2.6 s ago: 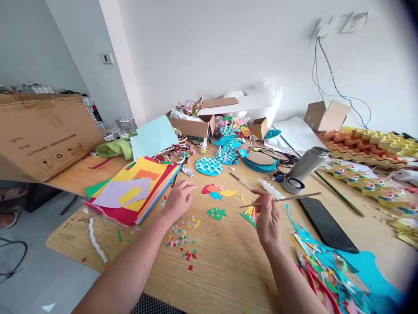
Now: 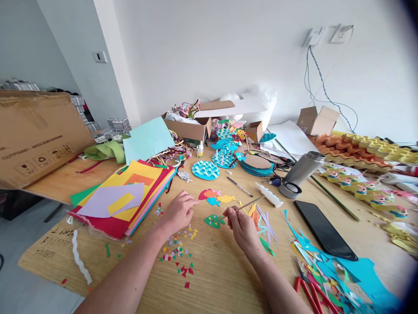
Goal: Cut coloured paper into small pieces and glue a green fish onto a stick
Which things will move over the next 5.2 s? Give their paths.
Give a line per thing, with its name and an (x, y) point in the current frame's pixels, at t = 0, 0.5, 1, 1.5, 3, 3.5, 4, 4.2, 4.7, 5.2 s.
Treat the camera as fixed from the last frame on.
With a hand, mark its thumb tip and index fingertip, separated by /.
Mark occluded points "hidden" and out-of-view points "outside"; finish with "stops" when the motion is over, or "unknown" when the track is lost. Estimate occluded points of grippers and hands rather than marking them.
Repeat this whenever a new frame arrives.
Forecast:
thin wooden stick: (245, 206) (246, 206) (252, 211) (258, 215) hidden hidden hidden (265, 226) (246, 223) (276, 210)
left hand: (188, 207)/(203, 204) (189, 209)/(204, 206) (189, 209)/(202, 206) (188, 207)/(201, 202) (185, 201)/(197, 195) (185, 202)/(196, 196) (185, 201)/(195, 196) (184, 200)/(195, 196) (179, 196)/(190, 186) (178, 195)/(187, 184)
right hand: (228, 208)/(224, 218) (228, 208)/(223, 218) (235, 211)/(233, 229) (241, 215)/(237, 234) unknown

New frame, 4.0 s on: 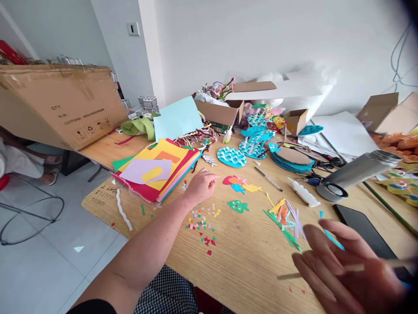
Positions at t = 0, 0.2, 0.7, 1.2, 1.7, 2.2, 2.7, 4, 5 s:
thin wooden stick: hidden (323, 217) (285, 212) (325, 205) (271, 216) (267, 219) (256, 219) (264, 224) (263, 225)
green paper fish: (238, 206) (238, 206) (238, 206) (238, 206) (238, 206) (238, 206) (238, 206) (236, 209) (235, 215)
left hand: (211, 182)/(222, 179) (211, 181)/(222, 178) (206, 176)/(219, 168) (205, 175)/(216, 166) (201, 171)/(211, 159) (207, 174)/(217, 164) (226, 200)/(239, 190) (235, 200)/(238, 187) (234, 210)/(242, 199)

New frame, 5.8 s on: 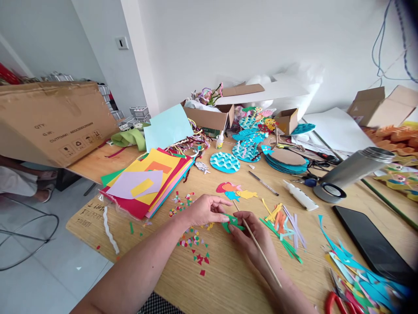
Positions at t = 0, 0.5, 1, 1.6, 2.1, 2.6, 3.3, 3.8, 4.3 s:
thin wooden stick: (255, 241) (260, 239) (257, 232) (295, 216) (270, 215) (317, 228) (306, 205) (298, 214) (286, 226)
white glue bottle: (301, 196) (301, 196) (301, 196) (301, 196) (301, 196) (301, 196) (300, 194) (296, 194) (265, 210)
left hand: (229, 222)/(235, 207) (226, 214)/(229, 205) (213, 191)/(213, 184) (214, 190)/(213, 190) (210, 191)/(215, 184) (208, 188)/(212, 181) (205, 185)/(209, 177) (223, 219)/(232, 214) (229, 239)/(237, 227)
right hand: (229, 224)/(234, 218) (236, 221)/(239, 215) (246, 218)/(245, 214) (271, 210)/(258, 218) (253, 215)/(247, 225) (279, 210)/(269, 210) (301, 202)/(303, 196) (305, 197)/(308, 193) (267, 205)/(271, 205)

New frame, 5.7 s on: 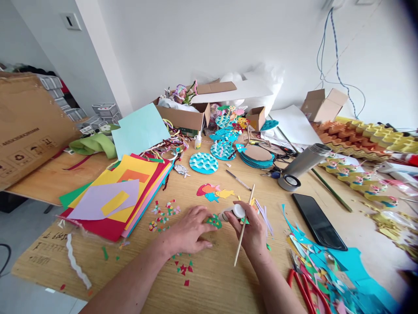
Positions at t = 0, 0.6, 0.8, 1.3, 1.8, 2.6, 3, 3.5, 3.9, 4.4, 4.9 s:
thin wooden stick: (244, 224) (245, 224) (244, 223) (244, 224) (245, 224) (246, 224) (251, 224) (273, 224) (291, 213) (287, 212) (284, 214)
white glue bottle: (234, 213) (235, 213) (233, 213) (234, 213) (235, 213) (235, 213) (237, 213) (250, 206) (275, 197) (273, 203) (275, 212)
left hand: (213, 249)/(219, 230) (212, 248)/(219, 231) (213, 249)/(219, 231) (213, 249)/(219, 231) (212, 249)/(218, 231) (212, 249)/(219, 231) (212, 248)/(219, 231) (211, 248)/(219, 231) (210, 243)/(220, 226) (182, 191)/(184, 180) (163, 180)/(162, 172)
right hand: (227, 213)/(233, 206) (227, 213)/(233, 206) (227, 213)/(233, 206) (228, 212)/(234, 207) (229, 211)/(235, 207) (229, 211)/(236, 208) (235, 207)/(240, 206) (260, 201)/(258, 204) (273, 200)/(282, 204) (273, 208)/(278, 208) (277, 203)/(276, 193)

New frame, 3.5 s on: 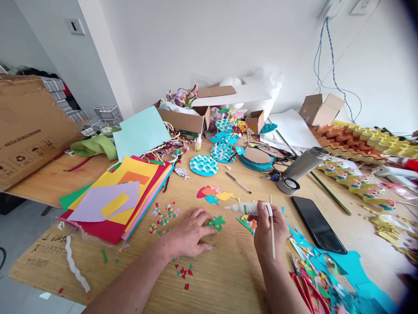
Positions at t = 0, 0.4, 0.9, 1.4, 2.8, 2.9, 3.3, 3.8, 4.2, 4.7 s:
thin wooden stick: (272, 227) (291, 216) (286, 217) (281, 222) (262, 202) (249, 207) (243, 252) (236, 252) (239, 255) (250, 256)
white glue bottle: (250, 208) (274, 200) (272, 206) (276, 209) stops
left hand: (211, 252)/(218, 234) (210, 246)/(220, 229) (182, 194)/(184, 182) (163, 183)/(163, 175) (145, 181)/(156, 177) (144, 181)/(155, 177) (138, 178)/(154, 172) (116, 250)/(132, 231) (151, 241)/(157, 223) (151, 247)/(160, 231)
right hand: (259, 204)/(257, 206) (272, 203)/(281, 207) (271, 210)/(277, 211) (276, 206)/(275, 196) (231, 178)/(224, 184) (226, 184)/(219, 187) (228, 224)/(223, 218) (227, 229)/(222, 222) (228, 230)/(223, 224) (232, 228)/(226, 224)

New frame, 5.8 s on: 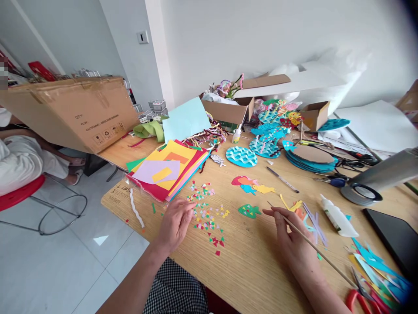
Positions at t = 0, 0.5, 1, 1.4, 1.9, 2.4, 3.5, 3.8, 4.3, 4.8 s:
thin wooden stick: (307, 241) (307, 240) (294, 265) (304, 255) stops
red-handled scissors: (363, 297) (363, 297) (363, 297) (363, 297) (369, 309) outside outside outside outside outside
left hand: (190, 212)/(200, 210) (202, 224)/(210, 208) (196, 230)/(208, 219) (195, 224)/(203, 220) (197, 222)/(201, 221) (254, 270)/(245, 270) (297, 269)/(287, 267) (309, 289)/(299, 283) (314, 309)/(310, 309) (308, 307)/(304, 309)
right hand: (275, 213)/(271, 210) (274, 213)/(269, 210) (269, 226)/(259, 222) (278, 253)/(269, 242) outside outside unknown

